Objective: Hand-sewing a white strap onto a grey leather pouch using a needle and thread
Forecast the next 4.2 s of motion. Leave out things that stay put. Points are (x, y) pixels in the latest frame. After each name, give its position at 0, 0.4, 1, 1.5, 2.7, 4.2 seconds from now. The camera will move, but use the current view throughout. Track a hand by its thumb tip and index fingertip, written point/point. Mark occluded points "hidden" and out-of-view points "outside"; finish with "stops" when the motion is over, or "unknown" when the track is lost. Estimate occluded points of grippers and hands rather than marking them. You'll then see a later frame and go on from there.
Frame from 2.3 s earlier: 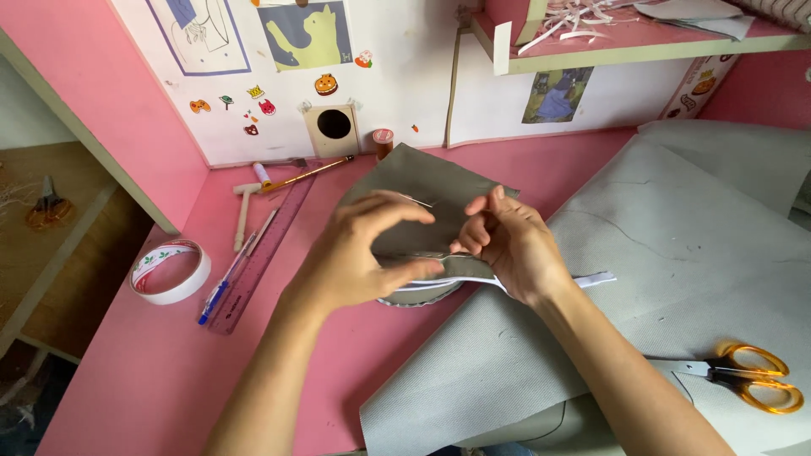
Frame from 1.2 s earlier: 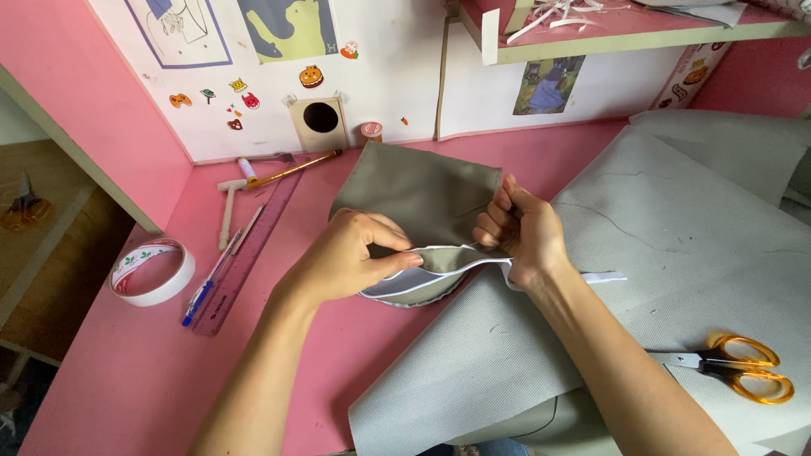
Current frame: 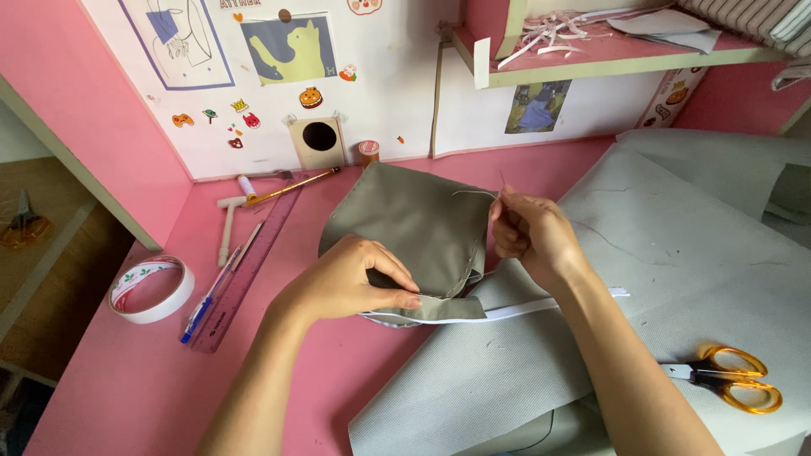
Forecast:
grey leather pouch: (408, 238) (406, 228) (396, 226) stops
white strap: (501, 313) (502, 306) (489, 294) (486, 300) (425, 279) (420, 286)
sewing needle with thread: (502, 185) (460, 202) (533, 161) (453, 216) (381, 212) (412, 228)
left hand: (414, 309)/(421, 295) (440, 261)/(447, 249) (409, 272)/(407, 278) (419, 245)/(430, 230) (384, 208)/(391, 197) (408, 238)/(413, 203)
right hand: (506, 187)/(489, 214) (466, 212)/(448, 221) (530, 174)/(511, 164) (467, 218)/(467, 218) (436, 245)/(436, 246) (430, 249)/(423, 260)

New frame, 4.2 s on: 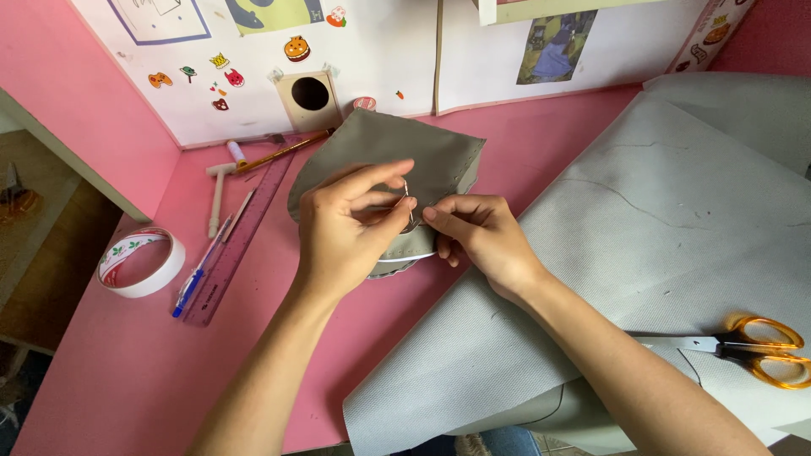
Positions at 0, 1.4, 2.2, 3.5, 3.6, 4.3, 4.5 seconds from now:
white strap: (418, 256) (419, 258) (436, 264) (449, 257) (454, 256) (455, 246) (455, 246)
sewing needle with thread: (407, 191) (410, 211) (418, 218) (419, 214) (419, 213) (427, 211) (428, 212)
left hand: (403, 203)/(407, 163) (406, 213)/(415, 201) (412, 220)/(423, 212) (414, 215)/(422, 206) (415, 213)/(423, 205) (421, 209)/(432, 202) (421, 208)/(433, 203)
right hand: (430, 215)/(423, 227) (433, 215)/(428, 227) (431, 247)/(424, 239) (432, 238)/(434, 244) (433, 237)/(432, 245) (439, 229)/(434, 236) (437, 229)/(435, 239)

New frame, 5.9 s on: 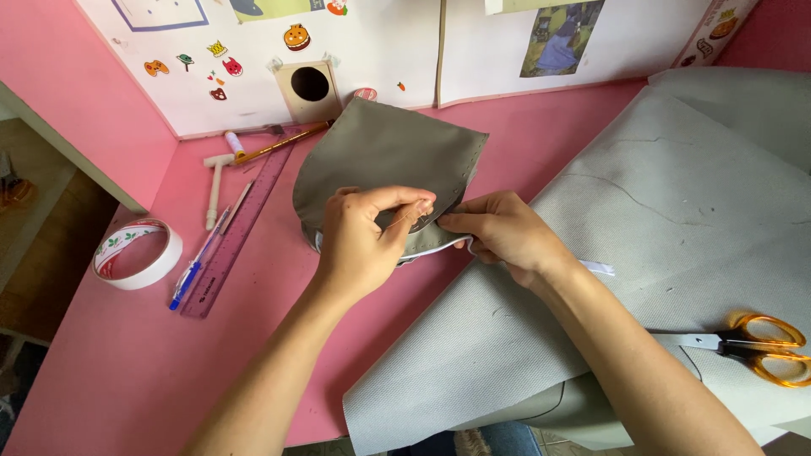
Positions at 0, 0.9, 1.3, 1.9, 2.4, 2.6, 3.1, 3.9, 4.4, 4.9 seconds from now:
sewing needle with thread: (428, 205) (432, 211) (422, 197) (425, 198) (426, 199) (421, 194) (420, 196) (428, 200) (449, 217) (419, 193)
left hand: (421, 202)/(434, 197) (425, 202)/(439, 203) (420, 193)/(430, 189) (421, 194)/(431, 191) (420, 192)/(431, 189) (417, 195)/(425, 190) (415, 196)/(425, 191) (419, 191)/(433, 194) (430, 214)/(444, 215) (415, 196)/(420, 193)
right hand: (440, 221)/(438, 232) (435, 218)/(433, 230) (442, 210)/(436, 223) (440, 213)/(437, 226) (439, 208)/(438, 223) (437, 213)/(440, 225) (435, 211)/(438, 220) (437, 212)/(435, 220) (443, 224)/(438, 228) (444, 203)/(449, 219)

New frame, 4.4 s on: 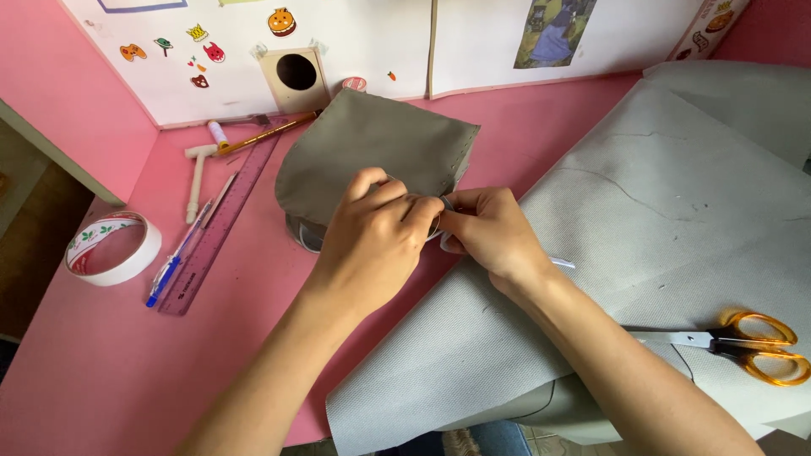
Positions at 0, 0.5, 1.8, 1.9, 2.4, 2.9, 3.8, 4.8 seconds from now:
white strap: (445, 239) (447, 229) (473, 177) (496, 150) (469, 194) (462, 191) (458, 197) (440, 186)
sewing needle with thread: (438, 213) (407, 188) (426, 178) (426, 176) (423, 188) hidden hidden (421, 210)
left hand: (419, 210)/(432, 211) (402, 190)/(408, 188) (419, 198)/(411, 175) (416, 196)/(413, 174) (417, 210)/(418, 173) (419, 204)/(422, 190) (404, 199)/(417, 195) (410, 201)/(412, 198)
right hand: (432, 220)/(427, 224) (433, 198)/(438, 215) (482, 175)/(514, 175) (484, 158)/(486, 179) (443, 210)/(436, 211) (431, 212)/(422, 215) (441, 213)/(436, 227) (423, 213)/(407, 219)

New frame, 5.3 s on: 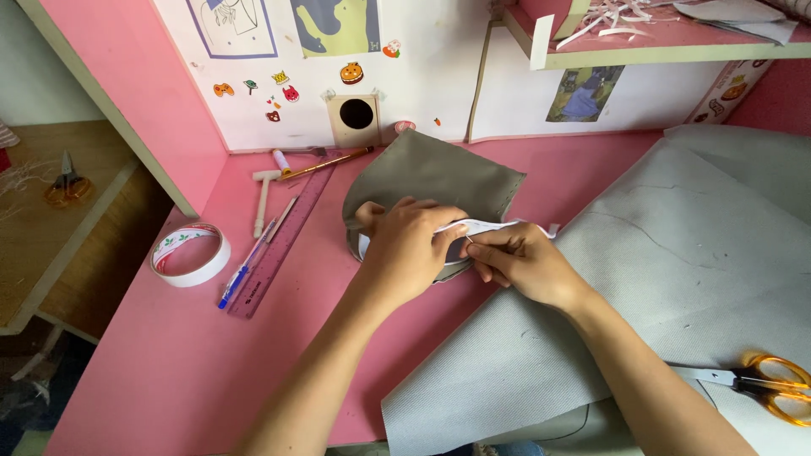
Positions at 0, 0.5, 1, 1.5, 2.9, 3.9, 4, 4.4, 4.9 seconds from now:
grey leather pouch: (431, 193) (427, 194) (426, 191) (398, 190) (398, 193) (423, 197) stops
white strap: (484, 224) (485, 233) (489, 230) (461, 217) (461, 190) (496, 197) (495, 197) (494, 200) (496, 213)
sewing needle with thread: (469, 241) (470, 248) (467, 242) (495, 211) (474, 249) (470, 219) (469, 221) (468, 223) hidden
left hand: (458, 227)/(468, 227) (457, 243)/(465, 237) (453, 231)/(457, 233) (443, 224)/(447, 215) (425, 197)/(431, 190) (451, 212)/(461, 202) (451, 212)/(461, 202) (453, 211)/(462, 204) (454, 219)/(476, 208)
right hand: (473, 252)/(457, 258) (472, 246)/(459, 251) (471, 249)/(455, 245) (505, 214)/(503, 210) (483, 249)/(484, 245) (474, 230)/(462, 221) (475, 231)/(460, 225) (475, 231)/(463, 223) (479, 221)/(474, 230)

